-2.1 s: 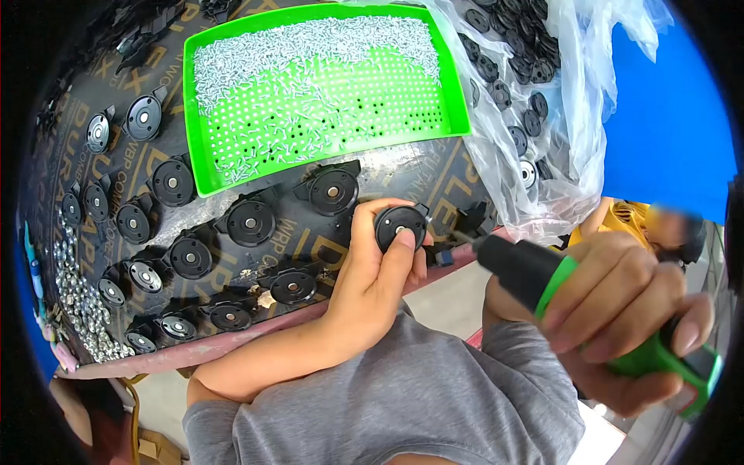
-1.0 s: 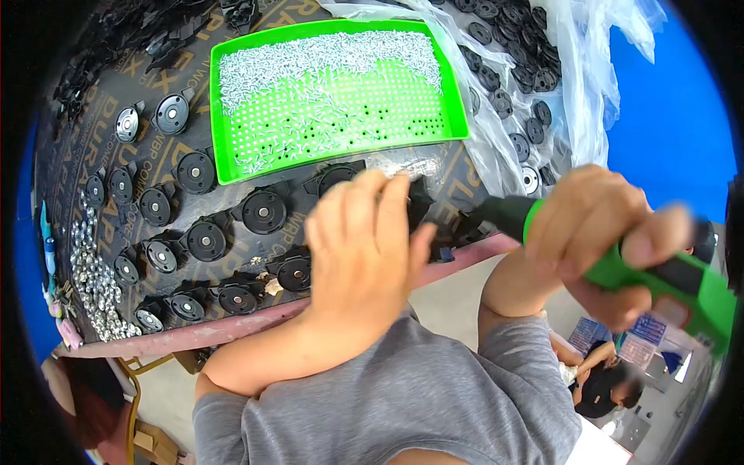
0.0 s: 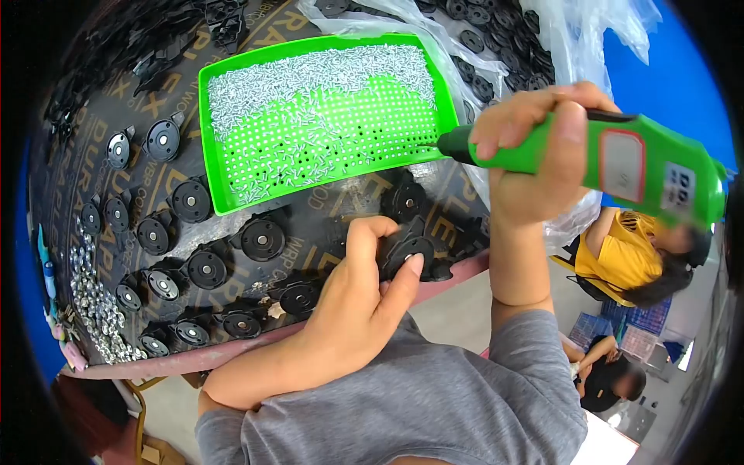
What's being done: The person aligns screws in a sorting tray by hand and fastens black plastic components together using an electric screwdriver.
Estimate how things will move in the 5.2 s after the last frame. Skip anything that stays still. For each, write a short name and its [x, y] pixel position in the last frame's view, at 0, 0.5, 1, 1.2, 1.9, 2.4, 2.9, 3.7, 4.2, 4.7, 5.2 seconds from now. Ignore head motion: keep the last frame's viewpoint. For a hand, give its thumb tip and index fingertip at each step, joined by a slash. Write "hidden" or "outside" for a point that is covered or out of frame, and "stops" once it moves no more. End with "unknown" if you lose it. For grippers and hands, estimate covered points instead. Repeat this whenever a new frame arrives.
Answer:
green electric screwdriver: [587, 155] [562, 332] [557, 328] [558, 327] [558, 325] [568, 320] [567, 149] [561, 321] [553, 315] [594, 188] [574, 138]
round black plastic component: [407, 256] [396, 248] [398, 248] [399, 248] [400, 249] [406, 254] [412, 251] [395, 240] [391, 238] [402, 244] [391, 247]
left hand: [410, 263]/[394, 229] [407, 250]/[400, 236] [409, 251]/[401, 234] [408, 252]/[399, 232] [410, 255]/[398, 233] [414, 266]/[398, 236] [420, 261]/[402, 233] [405, 249]/[410, 220] [400, 246]/[405, 220] [413, 254]/[417, 221] [404, 247]/[392, 227]
right hand: [562, 100]/[557, 83] [601, 426]/[645, 348] [601, 422]/[640, 342] [598, 424]/[643, 340] [603, 423]/[637, 342] [588, 432]/[640, 368] [571, 111]/[560, 90] [604, 428]/[644, 349] [605, 404]/[624, 318] [669, 195]/[642, 137] [567, 92]/[563, 80]

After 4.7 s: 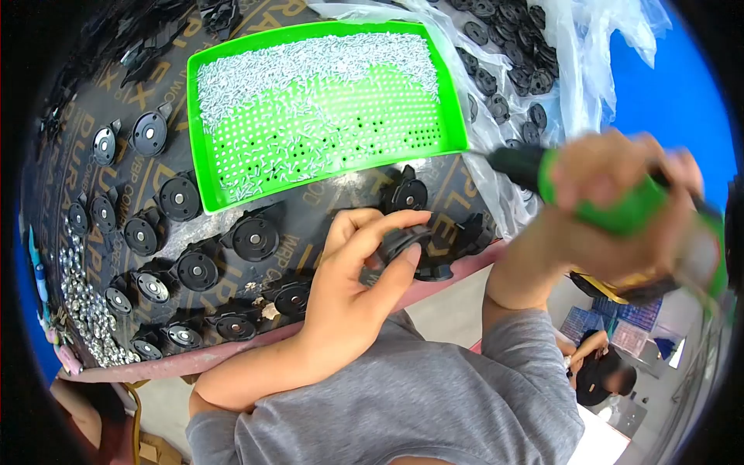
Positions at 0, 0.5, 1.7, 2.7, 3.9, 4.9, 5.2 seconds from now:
green electric screwdriver: [610, 198] [591, 144] [566, 326] [640, 230] [634, 206] [552, 355] [609, 230]
round black plastic component: [403, 244] [392, 249] [381, 244] [411, 236] stops
round black plastic component: [292, 299] [292, 299] [292, 299] hidden [375, 247] stops
left hand: [416, 255]/[420, 221] [406, 248]/[393, 226] [394, 248]/[390, 220] [300, 310]/[302, 280] [392, 253]/[394, 224] [382, 252]/[385, 216] [387, 257]/[382, 229]
right hand: [683, 211]/[661, 152] [588, 96]/[582, 82] [602, 425]/[629, 347] [681, 206]/[668, 170] [667, 183]/[660, 129] [570, 439]/[610, 362] [687, 283]/[686, 208]

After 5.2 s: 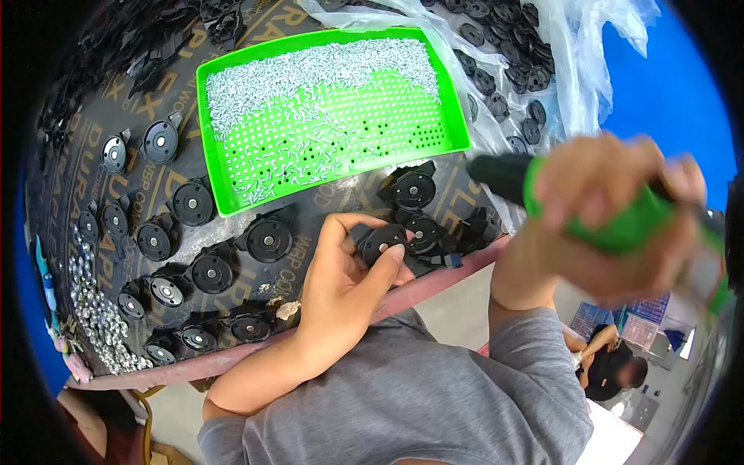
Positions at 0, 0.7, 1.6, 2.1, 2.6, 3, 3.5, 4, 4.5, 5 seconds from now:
green electric screwdriver: [604, 209] [596, 154] [558, 317] [579, 317] [587, 120] [582, 121] [562, 329] [539, 323] [546, 329] [575, 122]
round black plastic component: [382, 246] [390, 250] [386, 249] [391, 253] [377, 246] [371, 242] [367, 245] [368, 242] [379, 247] [376, 244]
left hand: [398, 253]/[392, 226] [403, 246]/[399, 234] [397, 251]/[398, 231] [410, 265]/[389, 246] [393, 249]/[371, 215] [386, 239]/[389, 213] [381, 240]/[390, 225] [383, 245]/[390, 226] [389, 254]/[388, 232] [391, 253]/[384, 224]
right hand: [685, 255]/[674, 181] [616, 130]/[586, 90] [603, 413]/[629, 330] [586, 439]/[613, 392] [550, 73]/[544, 55] [544, 73]/[541, 54] [611, 443]/[656, 356] [599, 436]/[637, 334] [589, 446]/[622, 366] [567, 87]/[556, 61]

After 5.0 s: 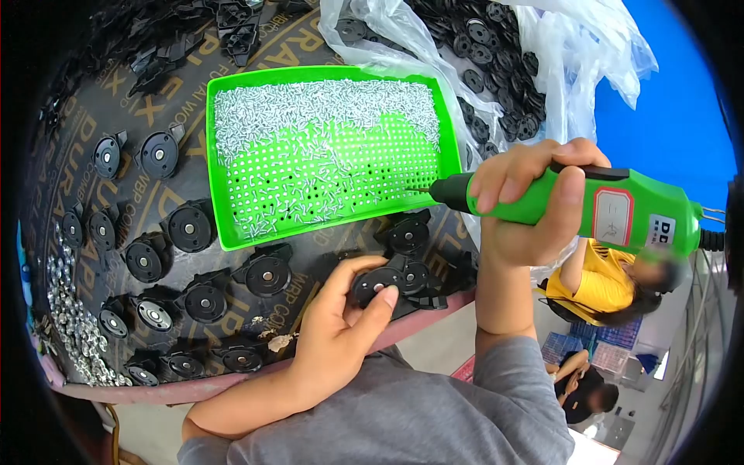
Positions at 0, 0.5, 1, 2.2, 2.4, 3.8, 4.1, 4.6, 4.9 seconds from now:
green electric screwdriver: [575, 203] [574, 225] [538, 355] [582, 354] [568, 367] [529, 369] [526, 369] [547, 376] [582, 204]
round black plastic component: [377, 287] [373, 287] [360, 278] [372, 299] stops
round black plastic component: [267, 276] [267, 276] [267, 276] [350, 292] [361, 293] [366, 292] [367, 290] [364, 289] [352, 292]
left hand: [391, 296]/[383, 268] [383, 285]/[388, 267] [351, 266]/[377, 253] [309, 299]/[296, 255] [368, 307]/[347, 269] [375, 305]/[365, 274] [374, 307]/[364, 276] [369, 302]/[353, 274] [366, 305]/[355, 269]
right hand: [576, 176]/[567, 145] [618, 216]/[608, 173] [599, 440]/[627, 373] [638, 392]/[642, 345] [626, 412]/[634, 363] [595, 437]/[616, 382] [592, 439]/[609, 382] outside/[607, 427] [599, 175]/[580, 145]

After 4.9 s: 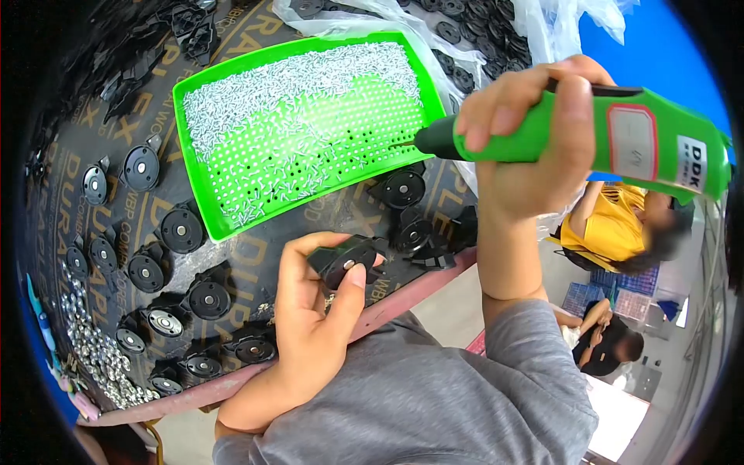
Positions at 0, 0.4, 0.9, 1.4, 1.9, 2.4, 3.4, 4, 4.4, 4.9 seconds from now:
green electric screwdriver: [575, 130] [566, 110] [588, 318] [518, 374] [536, 355] [568, 132] [551, 372] [507, 392] [621, 318] [510, 169]
round black plastic component: [349, 264] [346, 271] [346, 262] [351, 264] [348, 266] [332, 260] [332, 263] [334, 269] [344, 251] hidden
left hand: [362, 275]/[346, 239] [364, 275]/[338, 252] [359, 268]/[352, 239] [357, 273]/[351, 242] [354, 274]/[347, 246] [341, 264]/[323, 229] [343, 270]/[330, 238] [348, 277]/[332, 243] [359, 280]/[342, 234] [448, 277]/[431, 227]
right hand: [589, 94]/[560, 64] [531, 61]/[525, 45] [667, 404]/[686, 339] outside/[623, 411] [574, 457]/[612, 418] [544, 82]/[536, 55] [615, 463]/[638, 421] [555, 461]/[566, 407] [658, 349]/[649, 209] [628, 282]/[649, 205]

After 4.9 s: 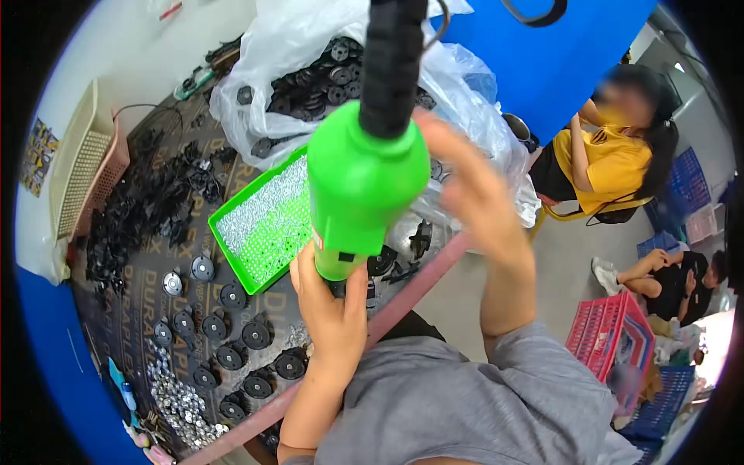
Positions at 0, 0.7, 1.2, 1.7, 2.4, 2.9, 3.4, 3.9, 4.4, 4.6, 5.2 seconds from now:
green electric screwdriver: [360, 186] [313, 196] [235, 200] [234, 199] [253, 203] [245, 200] [318, 200] [392, 179] [431, 180] [401, 194] [343, 169]
steel mug: [520, 128] [515, 131] [550, 217] [490, 405] [491, 421] [542, 327] [536, 140] hidden hidden hidden hidden
round black plastic component: [289, 364] [289, 364] [289, 364] [289, 364] [289, 364] [289, 364] [289, 364] [289, 364] [290, 362] [290, 361] [363, 309]
left hand: [361, 265]/[328, 238] [345, 255]/[321, 237] [314, 258]/[288, 242] [308, 264]/[283, 246] [317, 262]/[290, 243] [323, 261]/[300, 247] [343, 267]/[322, 246] [354, 267]/[326, 242] [307, 370]/[292, 343] [283, 375]/[264, 352] [343, 306]/[348, 291]
right hand: [435, 191]/[421, 134] [519, 142]/[514, 145] [608, 227]/[597, 236] [597, 416]/[602, 409] [624, 386]/[625, 390] [611, 299]/[599, 292] [554, 145]/[550, 148] [562, 131]/[563, 122] [464, 185]/[432, 80] [406, 208]/[392, 106] [321, 154]/[327, 131]

